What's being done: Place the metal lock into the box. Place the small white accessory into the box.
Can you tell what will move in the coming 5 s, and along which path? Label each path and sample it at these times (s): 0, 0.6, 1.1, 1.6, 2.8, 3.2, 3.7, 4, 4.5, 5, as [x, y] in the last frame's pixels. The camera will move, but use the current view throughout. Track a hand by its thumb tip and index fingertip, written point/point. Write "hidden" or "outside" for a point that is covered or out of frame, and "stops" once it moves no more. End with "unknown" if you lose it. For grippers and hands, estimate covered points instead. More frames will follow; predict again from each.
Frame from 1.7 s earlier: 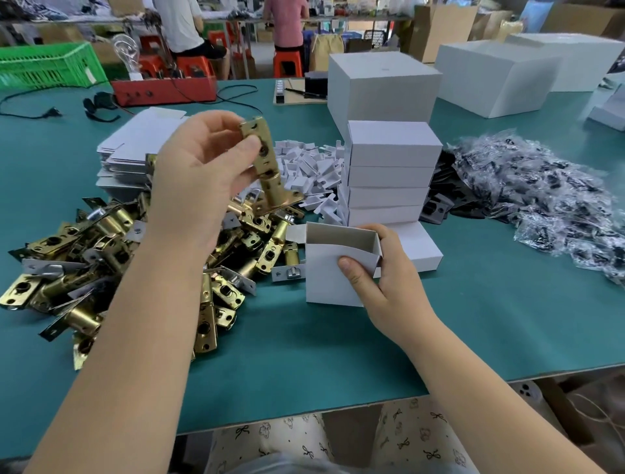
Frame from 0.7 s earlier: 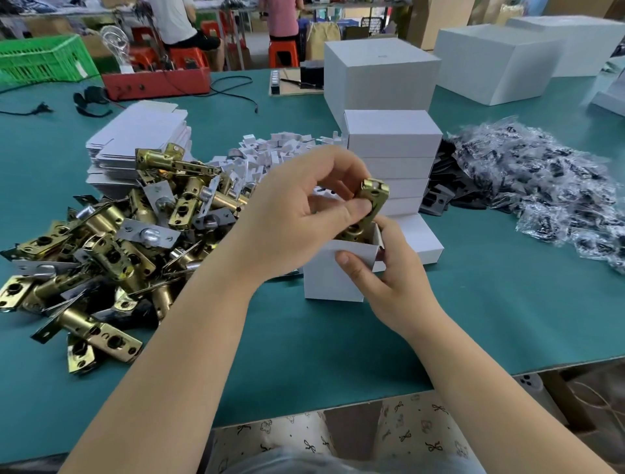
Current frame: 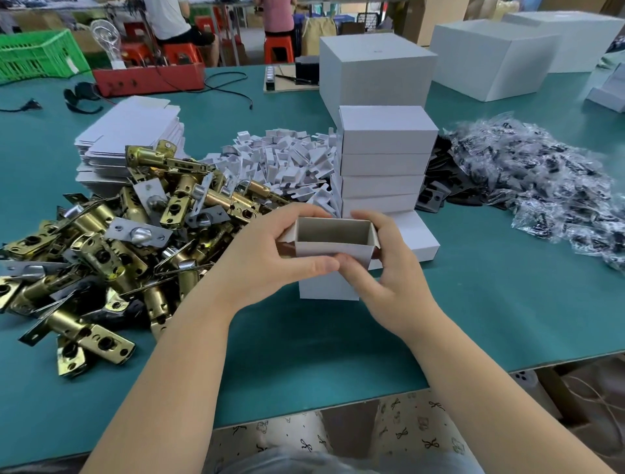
small white cardboard box: [332, 258] [309, 263] [311, 272] [311, 269] [324, 253] [324, 253] [326, 251] [342, 255] [347, 257] [348, 259]
small white plastic accessory: hidden hidden [321, 199] [312, 203] [344, 204] [335, 213] hidden hidden hidden hidden
left hand: [343, 259]/[339, 216] [315, 263]/[309, 223] [311, 277]/[309, 238] [314, 276]/[312, 237] [339, 247]/[321, 213] [340, 246]/[322, 214] [342, 242]/[322, 209] [348, 244]/[334, 212] [354, 252]/[342, 216] [352, 249]/[343, 215]
right hand: [334, 252]/[348, 212] [362, 247]/[340, 245] [326, 223]/[322, 212] [316, 209]/[317, 208] [349, 183]/[343, 174] [339, 203]/[337, 201] [423, 172]/[407, 170] [450, 200]/[449, 186] [496, 215]/[507, 209] [496, 191]/[493, 186]

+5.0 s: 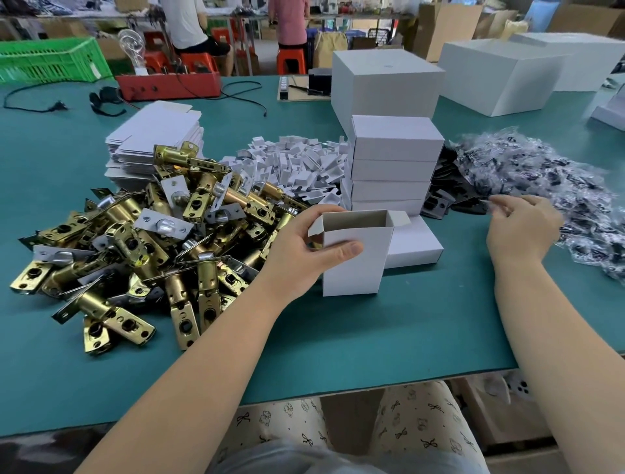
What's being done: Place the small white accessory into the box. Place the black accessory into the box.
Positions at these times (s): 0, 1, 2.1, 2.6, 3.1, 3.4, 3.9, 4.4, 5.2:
clear bag of screws: [498, 206] [410, 171] hidden hidden hidden hidden hidden hidden hidden
black strike plate: hidden hidden hidden hidden hidden [455, 200] [469, 186] [478, 170] [360, 212]
left hand: [360, 245]/[353, 214] [362, 247]/[355, 213] [356, 257]/[362, 218] [363, 248]/[354, 213] [360, 246]/[350, 212] [362, 246]/[353, 213] stops
right hand: [498, 200]/[495, 195] [398, 191]/[416, 138] [324, 252]/[322, 214] [464, 182]/[461, 171] [420, 210]/[440, 187] [445, 209]/[450, 208] [460, 190]/[468, 192] [474, 169]/[502, 155] [350, 191]/[344, 186]

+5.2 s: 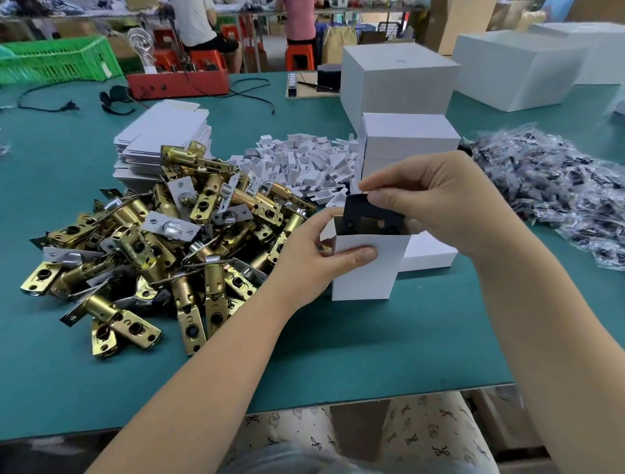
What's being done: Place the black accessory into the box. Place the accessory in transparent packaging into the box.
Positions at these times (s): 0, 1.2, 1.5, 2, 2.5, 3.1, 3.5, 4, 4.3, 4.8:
left hand: [378, 250]/[373, 213] [362, 232]/[350, 218] [362, 231]/[339, 186] [361, 228]/[320, 177] [363, 232]/[354, 197] [346, 213]/[321, 172] [360, 222]/[361, 209] [356, 208]/[366, 195] [352, 204]/[370, 196] [353, 211]/[369, 201]
right hand: [361, 194]/[356, 190] [351, 206]/[342, 216] [435, 186]/[429, 183] [390, 243]/[396, 204] [385, 242]/[390, 200] [392, 218]/[397, 213] [388, 224]/[383, 215] [384, 214]/[378, 203] [384, 213]/[379, 201] [389, 215]/[380, 206]

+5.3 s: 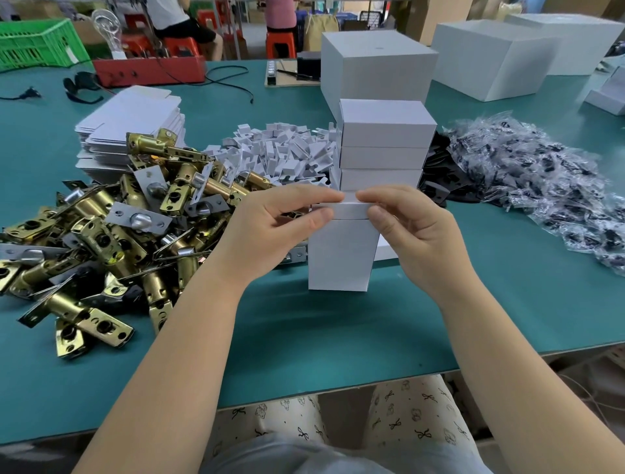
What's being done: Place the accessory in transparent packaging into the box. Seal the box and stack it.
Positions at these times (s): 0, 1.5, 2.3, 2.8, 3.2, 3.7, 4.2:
small white cardboard box: [341, 246] [340, 253] [345, 254] [342, 248] [323, 215] [368, 205] [386, 213]
left hand: [328, 209]/[343, 193] [314, 237]/[326, 200] [341, 231]/[350, 203] [346, 254]/[345, 198] [319, 212]/[290, 181] [353, 240]/[325, 184] [365, 259]/[344, 192]
right hand: [369, 205]/[358, 190] [361, 214]/[349, 205] [355, 215]/[356, 204] [339, 245]/[371, 190] [343, 260]/[370, 197] [381, 220]/[407, 183] [424, 207]/[424, 182]

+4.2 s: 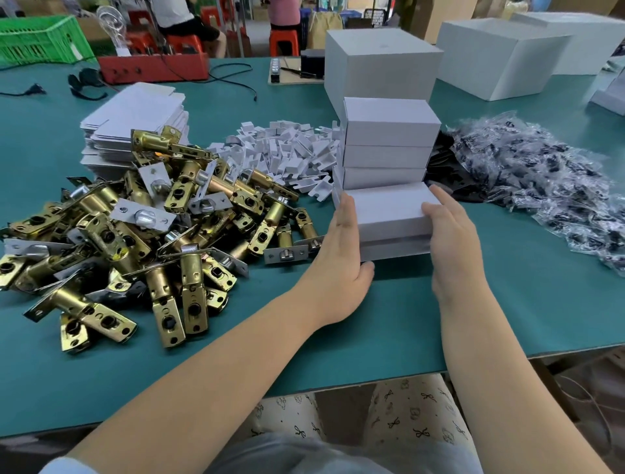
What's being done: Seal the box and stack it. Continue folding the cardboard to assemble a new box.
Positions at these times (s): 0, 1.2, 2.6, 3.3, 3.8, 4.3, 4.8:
small white cardboard box: [390, 212] [401, 225] [406, 210] [393, 207] stops
white cardboard box blank: [134, 107] [134, 107] [134, 107] [134, 107] [138, 98] [133, 98] [237, 76]
left hand: [368, 257]/[347, 191] [360, 241]/[353, 198] [378, 206]/[342, 180] [318, 152]/[313, 129] [166, 107]/[151, 100] [152, 103]/[154, 106] [205, 144]/[198, 102]
right hand: [427, 206]/[428, 181] [427, 211]/[423, 190] [443, 168]/[403, 168] [457, 170]/[411, 171] [454, 172]/[413, 173] [462, 175]/[422, 174] [373, 200]/[379, 172]

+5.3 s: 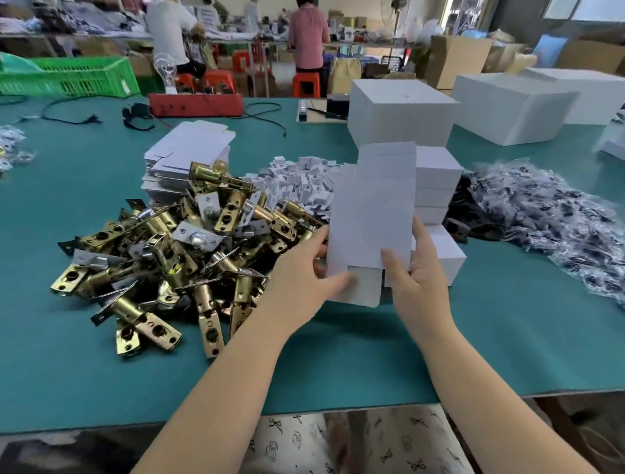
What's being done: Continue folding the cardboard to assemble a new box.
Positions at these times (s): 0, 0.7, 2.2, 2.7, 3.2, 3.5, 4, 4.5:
white cardboard box blank: [373, 221] [370, 210] [389, 275] [394, 229] [391, 226] [404, 219] [376, 220] [395, 213]
left hand: [354, 272]/[342, 219] [355, 272]/[361, 227] [360, 240]/[369, 257] [364, 225]/[349, 276] [355, 229]/[379, 226] [378, 235]/[380, 234] [339, 214]/[343, 200] [377, 249]/[356, 184]
right hand: [381, 246]/[400, 208] [399, 272]/[403, 208] [419, 237]/[407, 262] [424, 237]/[410, 260] [420, 234]/[405, 263] [405, 242]/[397, 233] [390, 264]/[397, 208] [387, 270]/[409, 204]

